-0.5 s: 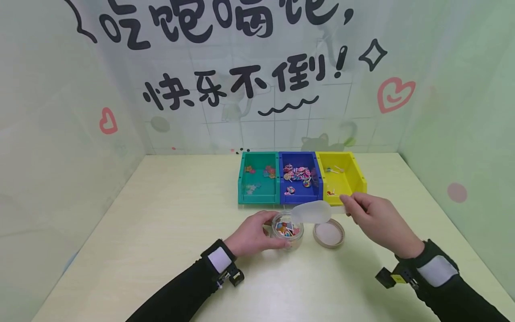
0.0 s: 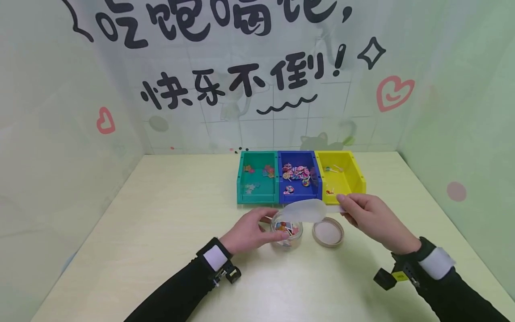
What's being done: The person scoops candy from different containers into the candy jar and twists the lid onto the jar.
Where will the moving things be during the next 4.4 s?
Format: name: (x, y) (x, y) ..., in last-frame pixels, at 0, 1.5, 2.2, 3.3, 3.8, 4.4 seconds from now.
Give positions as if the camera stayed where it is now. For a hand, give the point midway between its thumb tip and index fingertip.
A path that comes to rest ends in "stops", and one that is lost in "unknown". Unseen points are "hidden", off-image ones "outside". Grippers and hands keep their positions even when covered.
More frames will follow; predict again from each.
translucent plastic scoop: (307, 211) (283, 167) (268, 182) (255, 174) (253, 176) (258, 169)
left hand: (279, 220) (235, 173) (238, 175) stops
right hand: (333, 205) (303, 173) (280, 177) (259, 177) (257, 182) (266, 178)

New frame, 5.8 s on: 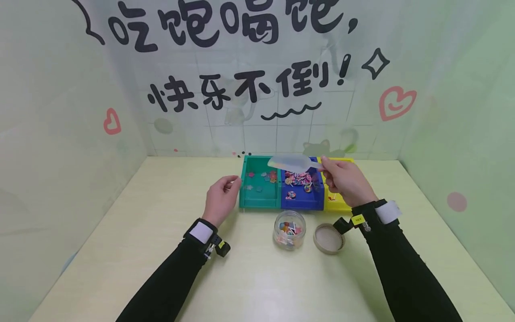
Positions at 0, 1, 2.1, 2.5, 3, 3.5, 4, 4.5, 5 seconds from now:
translucent plastic scoop: (293, 163) (321, 177) (315, 199) (313, 200) (313, 198) (312, 171) (314, 164) (317, 160) (316, 176)
left hand: (237, 177) (279, 216) (284, 223) (284, 223) (281, 215) (262, 187) (239, 172) (242, 177) (243, 179)
right hand: (314, 166) (341, 169) (330, 182) (329, 182) (329, 180) (332, 174) (330, 173) (328, 173) (318, 179)

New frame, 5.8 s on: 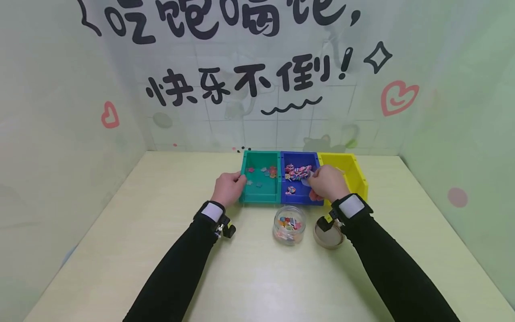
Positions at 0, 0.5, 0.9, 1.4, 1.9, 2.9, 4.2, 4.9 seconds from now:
right hand: (306, 185) (302, 185) (303, 184) (303, 186) (302, 187) (300, 186) (310, 188) (322, 189)

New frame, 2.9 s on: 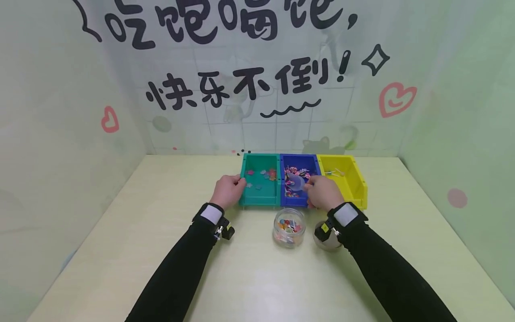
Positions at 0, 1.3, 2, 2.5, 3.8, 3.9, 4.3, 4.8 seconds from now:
translucent plastic scoop: (297, 182) (303, 184) (312, 181) (325, 166) (325, 182) (323, 184) (321, 198) (317, 203)
left hand: (242, 181) (239, 184) (242, 177) (234, 171) (282, 218) (284, 220) stops
right hand: (299, 188) (310, 190) (322, 191) (339, 175) (344, 173) (343, 175) (336, 184) (326, 185)

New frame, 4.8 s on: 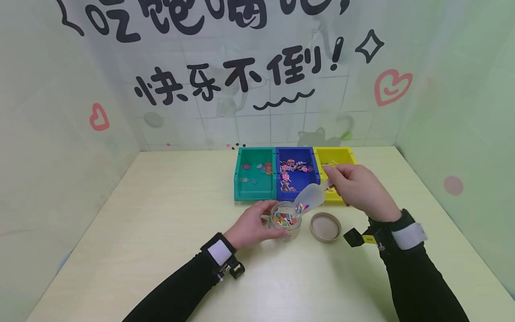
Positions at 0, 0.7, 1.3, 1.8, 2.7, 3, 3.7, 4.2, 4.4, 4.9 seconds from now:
translucent plastic scoop: (311, 197) (310, 189) (316, 163) (331, 144) (345, 159) (345, 166) (343, 181) (332, 175) (332, 172) (334, 169)
left hand: (279, 216) (281, 215) (273, 192) (248, 170) (237, 177) (235, 180) stops
right hand: (320, 178) (326, 173) (336, 164) (343, 155) (355, 160) (356, 163) (354, 178) (332, 184) (331, 180) (336, 175)

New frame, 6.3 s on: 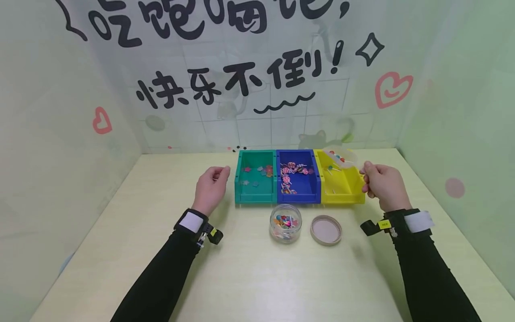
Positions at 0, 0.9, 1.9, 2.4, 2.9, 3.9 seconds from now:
translucent plastic scoop: (343, 158) (338, 155) (318, 190) (318, 193) (319, 185) (348, 185)
left hand: (226, 168) (265, 204) (278, 220) stops
right hand: (355, 167) (362, 161) (341, 179) (339, 181) (341, 178) (351, 192)

